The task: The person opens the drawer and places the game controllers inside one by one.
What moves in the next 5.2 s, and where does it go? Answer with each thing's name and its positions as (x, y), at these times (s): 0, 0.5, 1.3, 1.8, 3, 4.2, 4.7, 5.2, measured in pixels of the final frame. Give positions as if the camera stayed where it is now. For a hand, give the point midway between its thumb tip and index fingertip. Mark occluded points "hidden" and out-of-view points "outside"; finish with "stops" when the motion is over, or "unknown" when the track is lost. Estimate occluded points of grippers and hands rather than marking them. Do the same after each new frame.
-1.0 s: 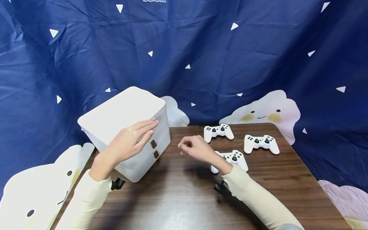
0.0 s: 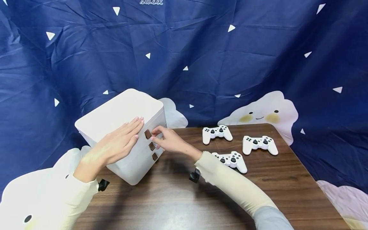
white drawer with brown pull tab: (146, 134) (145, 133) (147, 133) (153, 134) (168, 149) (172, 151) stops
right hand: (156, 135) (155, 133) (154, 138) (159, 139) (180, 149) (205, 147) (236, 144) (241, 149)

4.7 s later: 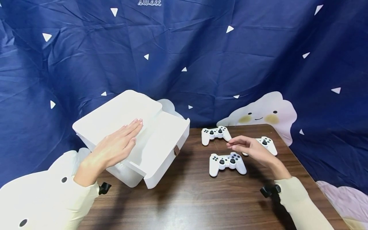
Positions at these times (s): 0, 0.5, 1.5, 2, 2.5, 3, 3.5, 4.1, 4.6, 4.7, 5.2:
white game controller: (227, 162) (227, 162) (228, 162) (227, 162) (227, 159) (229, 144) (226, 128) (211, 117) (199, 107) (197, 107) (181, 109)
right hand: (235, 145) (240, 150) (235, 159) (234, 160) (235, 157) (237, 142) (235, 126) (220, 113) (207, 104) (205, 103) (189, 104)

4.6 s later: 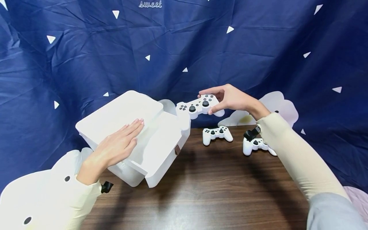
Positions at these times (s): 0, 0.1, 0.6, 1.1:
white game controller: (199, 107) (196, 106) (180, 109) (162, 118)
right hand: (208, 103) (205, 103) (189, 104) (171, 111)

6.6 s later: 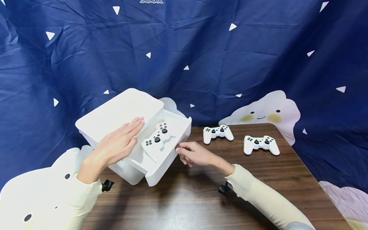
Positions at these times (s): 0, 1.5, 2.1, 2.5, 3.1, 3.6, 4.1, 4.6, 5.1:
white drawer with brown pull tab: (172, 151) (162, 144) (154, 136) (151, 133) (147, 132) stops
white drawer with brown pull tab: (126, 171) (126, 171) (126, 171) (126, 171) (126, 171) (126, 171) (126, 171) (151, 147) (151, 147)
right hand: (184, 154) (169, 145) (160, 141) (156, 138) (151, 136) (152, 139) (160, 144) (159, 148) (157, 150)

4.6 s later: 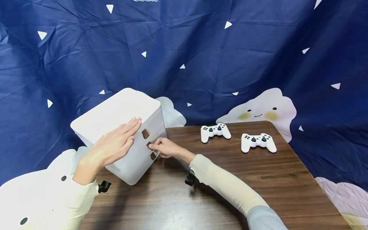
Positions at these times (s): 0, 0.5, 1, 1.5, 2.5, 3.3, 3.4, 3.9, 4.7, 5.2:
white drawer with brown pull tab: (148, 147) (148, 147) (150, 148) (158, 152) (170, 159) stops
right hand: (156, 148) (154, 150) (159, 151) (167, 155) (182, 161) (183, 164) (183, 164) (192, 153) (225, 124) (223, 130)

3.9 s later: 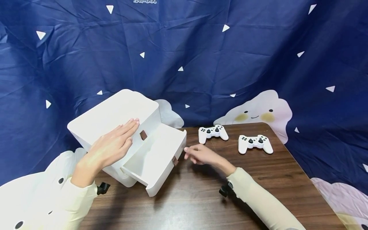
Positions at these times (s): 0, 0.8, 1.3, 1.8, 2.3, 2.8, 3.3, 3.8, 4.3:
white game controller: (213, 132) (213, 132) (210, 134) (209, 135) (208, 135) (210, 131) (210, 125) (207, 118) (198, 117)
right hand: (190, 154) (222, 125) (221, 131) (219, 136) (219, 134) (221, 131) (220, 124) (218, 117) (208, 114)

